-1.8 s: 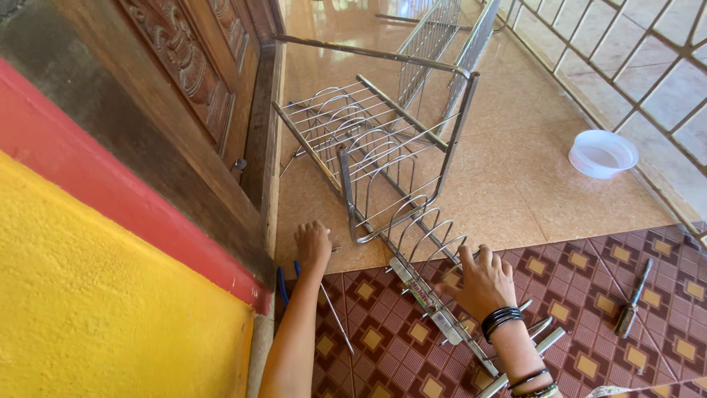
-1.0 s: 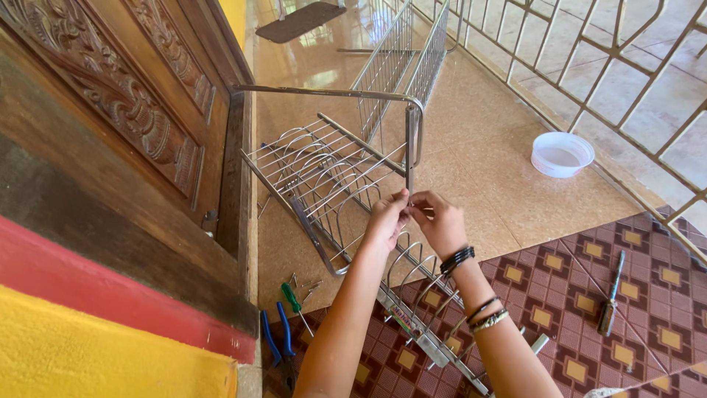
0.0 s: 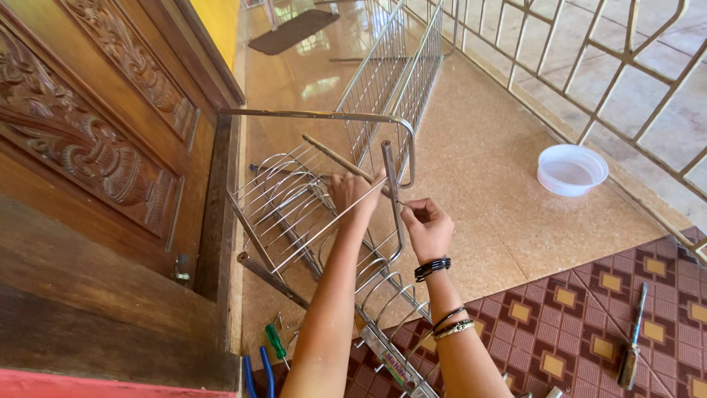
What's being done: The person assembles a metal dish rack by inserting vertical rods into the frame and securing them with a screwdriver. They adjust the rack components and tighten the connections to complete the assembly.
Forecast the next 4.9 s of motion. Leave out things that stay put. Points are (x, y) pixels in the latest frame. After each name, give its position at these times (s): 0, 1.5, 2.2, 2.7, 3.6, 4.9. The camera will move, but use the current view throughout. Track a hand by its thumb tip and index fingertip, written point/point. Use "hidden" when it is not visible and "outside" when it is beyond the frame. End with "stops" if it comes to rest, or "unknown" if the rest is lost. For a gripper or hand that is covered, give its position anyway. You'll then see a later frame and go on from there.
left hand: (386, 171)/(364, 190) (390, 174)/(363, 195) (391, 175)/(363, 192) (391, 177)/(364, 197) (393, 176)/(364, 193) (417, 269)/(400, 254)
right hand: (408, 210)/(409, 207) (400, 209)/(404, 204) (400, 207)/(405, 211) (397, 206)/(405, 214) (399, 208)/(403, 210) (426, 207)/(431, 189)

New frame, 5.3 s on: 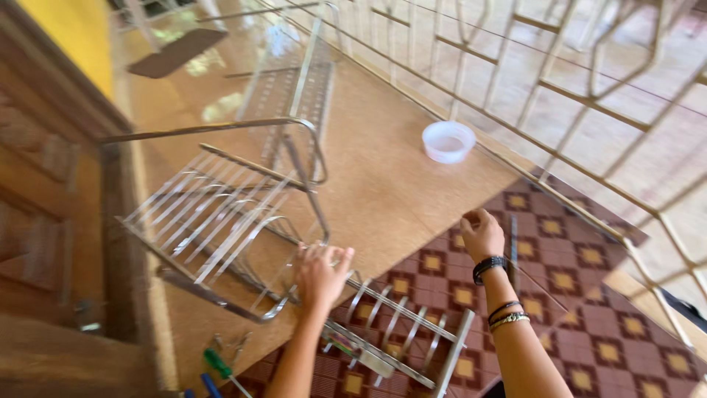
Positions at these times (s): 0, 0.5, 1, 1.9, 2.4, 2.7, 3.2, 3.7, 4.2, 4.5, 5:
flat steel wire shelf: (210, 212) (210, 212) (210, 212) (202, 225) (205, 221) (207, 219) (194, 224) (201, 224) (210, 216) (226, 215) (232, 212)
U-shaped steel tube frame: (293, 287) (293, 287) (293, 287) (296, 278) (294, 273) (295, 274) (290, 276) (295, 277) (304, 279) (312, 285) (314, 285)
long dark-handled screwdriver: (514, 254) (485, 254) (342, 263) (328, 268) (319, 264) (315, 268) (289, 301) (330, 268) (344, 272) (353, 290) (345, 300)
left hand: (353, 251)/(340, 256) (359, 254)/(346, 256) (354, 244)/(347, 248) (248, 286)/(208, 272) (244, 286)/(208, 271) (211, 288)/(217, 261) (223, 274)/(231, 263) (221, 272)/(231, 270) (214, 271)/(222, 257) (190, 260)/(231, 248) (205, 254)/(234, 246)
right hand: (463, 218)/(468, 216) (478, 262)/(485, 258) (358, 263)/(361, 259) (350, 271)/(363, 267) (346, 273)/(357, 267) (343, 279)/(354, 269) (323, 319)/(334, 304) (360, 275)/(369, 270) (363, 270)/(373, 267) (368, 286)/(382, 285) (366, 295)/(379, 291)

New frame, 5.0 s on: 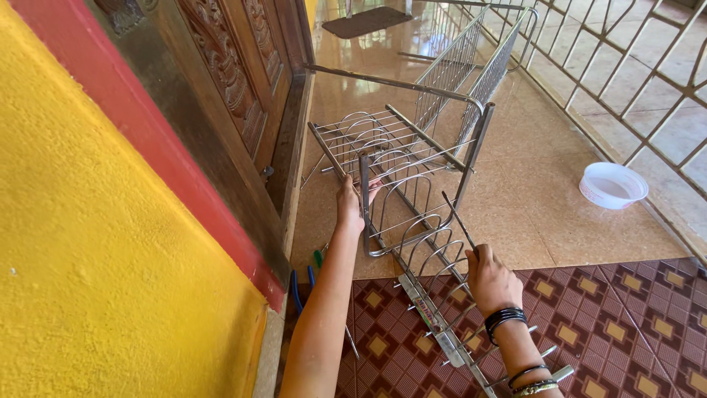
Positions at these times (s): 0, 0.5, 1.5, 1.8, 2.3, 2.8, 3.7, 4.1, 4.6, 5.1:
long dark-handled screwdriver: (466, 234) (405, 249) (399, 258) (398, 258) (398, 261) (401, 259) (407, 261) stops
right hand: (469, 252)/(480, 256) (414, 271)/(420, 266) (405, 279)/(418, 270) (403, 280)/(417, 271) (407, 275)/(398, 279) (403, 283)/(416, 276) (419, 285)/(425, 267) (412, 281)/(419, 266) (411, 286)/(418, 271) (408, 290)/(420, 278)

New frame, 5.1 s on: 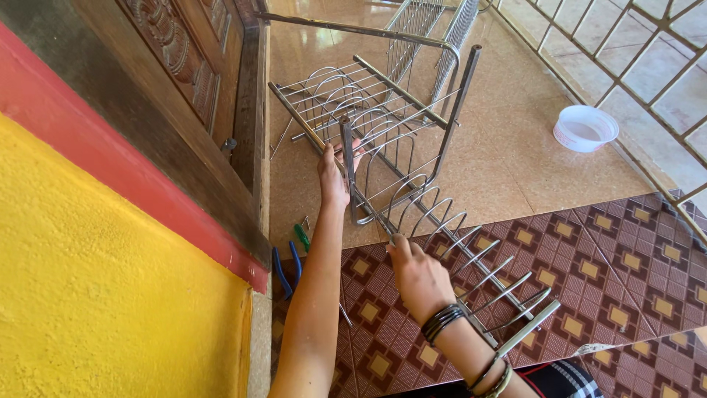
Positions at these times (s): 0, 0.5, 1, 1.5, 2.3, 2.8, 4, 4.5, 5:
right hand: (388, 253)/(400, 239) (386, 254)/(395, 233) (395, 243)/(388, 237) (395, 241)/(392, 238) (395, 240)/(381, 242) (396, 248)/(405, 233) (391, 252)/(409, 247) (383, 247)/(388, 245) (393, 240)/(397, 240)

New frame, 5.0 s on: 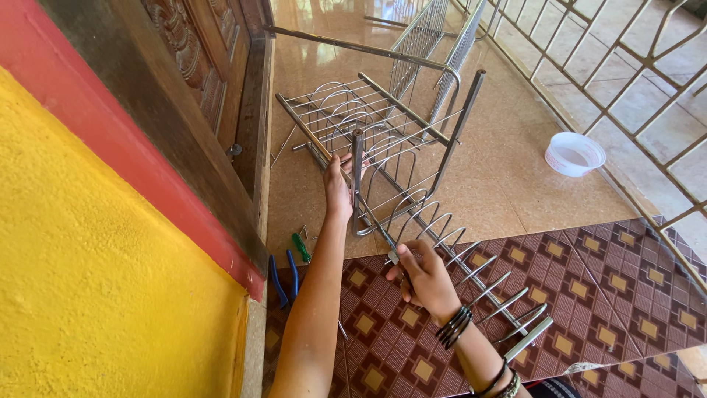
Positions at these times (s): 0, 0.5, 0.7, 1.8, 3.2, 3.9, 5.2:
flat steel wire shelf: (361, 124) (361, 122) (362, 121) (361, 120) (363, 121) (364, 118) (362, 106)
left hand: (333, 156)/(353, 153) (333, 154)/(354, 150) (334, 154)/(354, 150) (335, 153)/(355, 150) (339, 155)/(355, 151) (321, 137)/(337, 140) (323, 135)/(337, 137)
right hand: (396, 255)/(400, 255) (396, 259)/(404, 265) (401, 254)/(398, 261) (405, 251)/(414, 258) (391, 263)/(405, 264) (402, 252)/(400, 271) (398, 256)/(399, 269)

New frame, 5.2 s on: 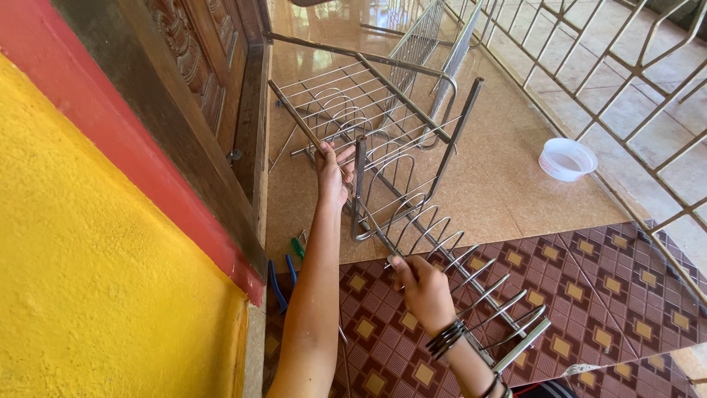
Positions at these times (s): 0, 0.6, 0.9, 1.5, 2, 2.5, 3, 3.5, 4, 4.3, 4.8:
right hand: (398, 260)/(398, 273) (401, 259)/(404, 269) (399, 267)/(418, 265) (397, 265)/(417, 266) (400, 260)/(419, 263) (396, 265)/(417, 264) (394, 265)/(415, 264) (397, 264)/(417, 262) (393, 264)/(417, 264) (394, 261)/(409, 273) (403, 255)/(406, 277)

